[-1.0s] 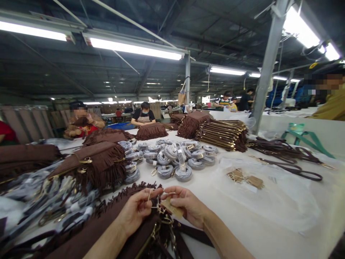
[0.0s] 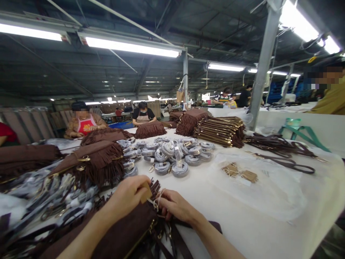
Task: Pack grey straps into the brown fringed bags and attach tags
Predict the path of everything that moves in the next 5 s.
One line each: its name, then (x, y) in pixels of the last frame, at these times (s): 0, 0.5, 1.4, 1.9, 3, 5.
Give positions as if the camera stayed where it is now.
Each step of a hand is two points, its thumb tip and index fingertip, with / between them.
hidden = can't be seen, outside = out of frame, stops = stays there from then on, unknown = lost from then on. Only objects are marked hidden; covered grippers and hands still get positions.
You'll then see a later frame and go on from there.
brown fringed bag: (121, 229) (100, 252) outside outside stops
brown fringed bag: hidden hidden outside outside (96, 247) (100, 247)
right hand: (159, 204)/(157, 204) (162, 213)/(155, 210) (166, 194)/(165, 192) (167, 194)/(165, 193) (153, 214)/(151, 223) unknown

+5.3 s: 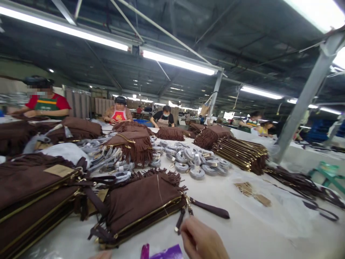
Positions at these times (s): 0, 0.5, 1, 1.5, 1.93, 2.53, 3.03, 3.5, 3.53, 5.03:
brown fringed bag: (141, 199) (141, 199) (141, 199) (141, 199) (155, 191) (147, 192) (146, 188) (148, 193) (148, 193) (150, 181)

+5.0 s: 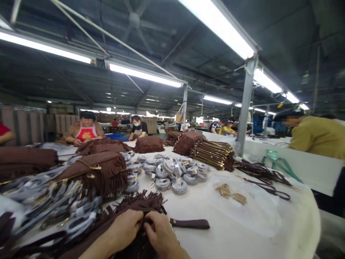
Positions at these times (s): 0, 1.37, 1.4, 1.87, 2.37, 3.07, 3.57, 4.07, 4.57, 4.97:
brown fringed bag: (116, 229) (158, 201) stops
coiled grey strap: hidden (144, 189) (140, 191) (137, 194) (133, 192) (131, 201) (129, 203) (131, 202) (129, 211) (132, 215)
right hand: (148, 227)/(143, 223) (154, 213)/(153, 217) (154, 213)/(153, 217) (151, 214)/(152, 219) (153, 213)/(154, 219) (154, 216)/(154, 222) (154, 218)/(153, 223) (153, 218)/(153, 224) (155, 214)/(155, 216) (163, 204)/(160, 199)

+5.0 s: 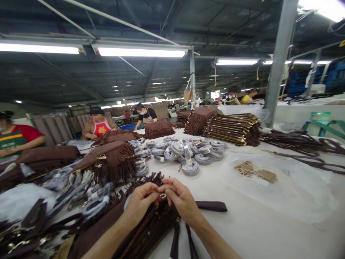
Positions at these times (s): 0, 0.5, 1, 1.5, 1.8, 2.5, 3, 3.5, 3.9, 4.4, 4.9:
brown fringed bag: (121, 223) (121, 223) (121, 223) (121, 223) (121, 223) (121, 223) (121, 223) (121, 223) (121, 223) outside outside
coiled grey strap: (132, 203) (132, 201) (133, 200) (133, 202) (133, 201) (134, 200) (136, 201) (149, 192) (174, 181) (152, 234) hidden
left hand: (160, 194)/(160, 193) (162, 194)/(158, 199) (163, 193)/(158, 200) (160, 193)/(158, 200) (160, 194)/(158, 201) (159, 198)/(158, 205) (137, 191)/(137, 193) (139, 190)/(141, 185) (141, 237)/(142, 215) (118, 204)/(118, 209) (118, 215)/(121, 220)
right hand: (164, 190)/(162, 185) (170, 180)/(166, 180) (163, 188)/(162, 192) (162, 191)/(163, 193) (161, 194)/(161, 196) (159, 196)/(161, 201) (161, 196)/(160, 200) (164, 199)/(163, 175) (179, 180)/(179, 182) (154, 224)/(156, 228) (144, 228)/(132, 211)

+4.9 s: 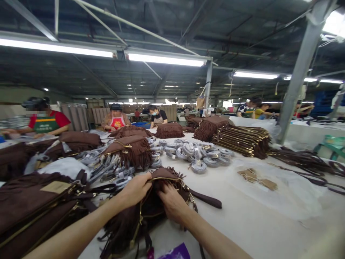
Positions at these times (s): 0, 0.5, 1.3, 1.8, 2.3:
brown fringed bag: (143, 205) (145, 201) (138, 204) (143, 205) (153, 197)
left hand: (150, 185)/(151, 189) (151, 187)/(152, 190) (151, 201)/(154, 202) (130, 246)/(129, 253) (111, 219)/(117, 220)
right hand: (164, 199)/(156, 187) (177, 194)/(173, 194) (152, 207)/(148, 204) outside/(145, 250) (191, 191)/(192, 196)

